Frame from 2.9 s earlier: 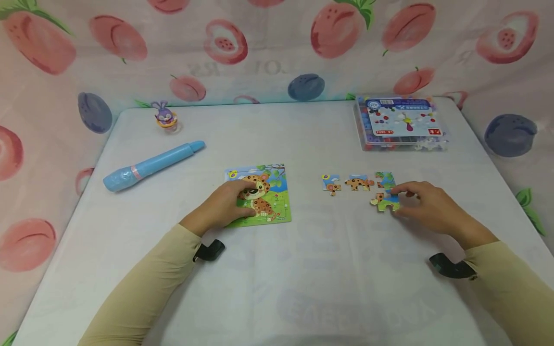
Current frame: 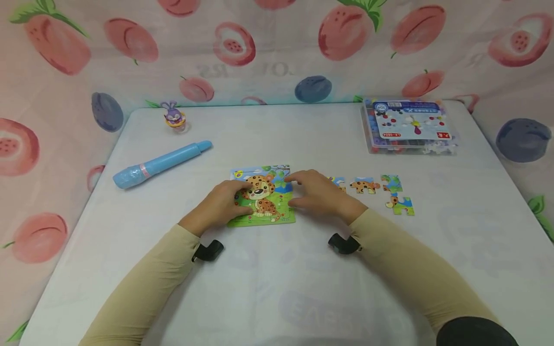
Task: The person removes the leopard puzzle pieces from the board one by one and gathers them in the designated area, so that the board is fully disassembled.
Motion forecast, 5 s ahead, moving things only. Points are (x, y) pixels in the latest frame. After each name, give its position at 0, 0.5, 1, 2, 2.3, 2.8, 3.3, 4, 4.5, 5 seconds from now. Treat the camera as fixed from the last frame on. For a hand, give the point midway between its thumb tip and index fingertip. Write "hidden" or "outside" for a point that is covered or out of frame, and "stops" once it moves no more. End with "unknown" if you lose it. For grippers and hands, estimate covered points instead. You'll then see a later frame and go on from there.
leopard face puzzle piece: (261, 194) (261, 194) (258, 194) (259, 192) (260, 192) (266, 189) (312, 184) (360, 198) (372, 205) (376, 206)
right hand: (288, 191) (267, 194) (265, 194) (264, 189) (263, 188) (273, 186) (319, 183) (366, 196) (377, 207) (380, 209)

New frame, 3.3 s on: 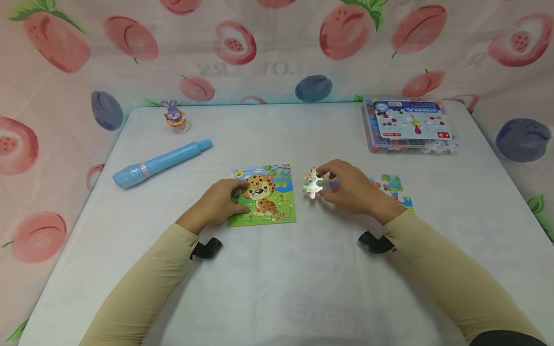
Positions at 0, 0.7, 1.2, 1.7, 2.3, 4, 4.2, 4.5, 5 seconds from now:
leopard face puzzle piece: (313, 184) (361, 197) (373, 205) stops
right hand: (320, 182) (367, 196) (378, 207) (380, 208) (381, 201) (261, 198) (256, 200) (254, 199) (253, 196)

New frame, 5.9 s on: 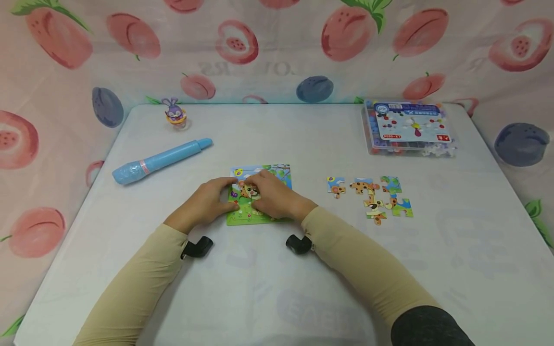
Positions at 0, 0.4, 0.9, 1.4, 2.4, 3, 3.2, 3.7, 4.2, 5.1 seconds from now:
puzzle piece with purple flower and leopard cheek: (244, 191) (243, 192) (244, 192) (260, 193) (322, 196) (342, 204) (345, 207) (346, 207) stops
right hand: (250, 193) (247, 191) (252, 191) (270, 191) (324, 195) (346, 204) (348, 208) (350, 209) (349, 207) (325, 200)

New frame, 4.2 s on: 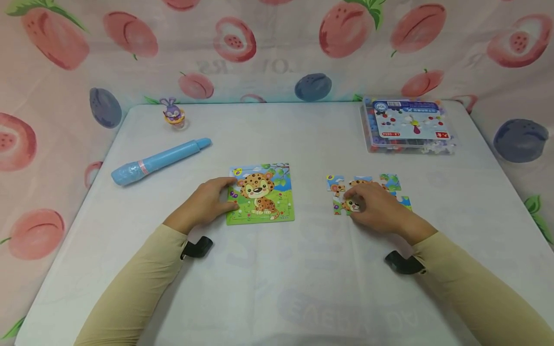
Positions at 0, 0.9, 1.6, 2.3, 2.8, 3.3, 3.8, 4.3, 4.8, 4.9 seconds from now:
right hand: (348, 205) (324, 198) (288, 202) (279, 202) (277, 203) (276, 202) (277, 202) (275, 200) (285, 199) (288, 199)

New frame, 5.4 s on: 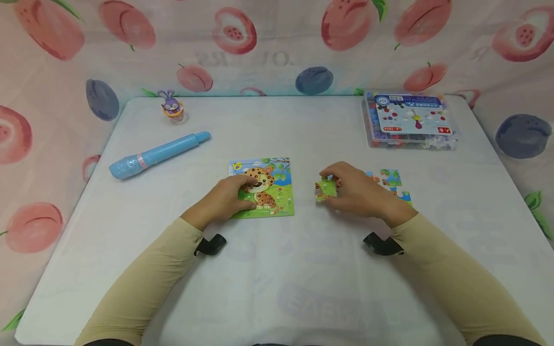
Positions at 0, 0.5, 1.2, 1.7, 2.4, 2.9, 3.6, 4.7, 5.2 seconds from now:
green grass corner puzzle piece: (326, 190) (362, 194) (399, 200) (409, 214) (413, 225) stops
right hand: (323, 188) (360, 191) (398, 197) (408, 212) (411, 224) (411, 224) (407, 198) (313, 200) (278, 199)

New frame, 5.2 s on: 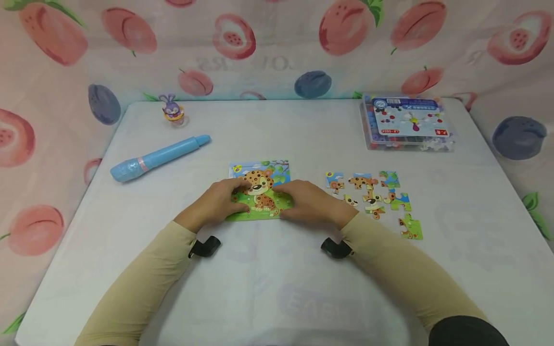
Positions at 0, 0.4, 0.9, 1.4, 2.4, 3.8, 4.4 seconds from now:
leopard body puzzle piece: (262, 204) (262, 204) (262, 203) (262, 202) (283, 199) (354, 201) (375, 206)
right hand: (278, 201) (266, 202) (266, 202) (264, 201) (287, 195) (359, 200) (379, 207)

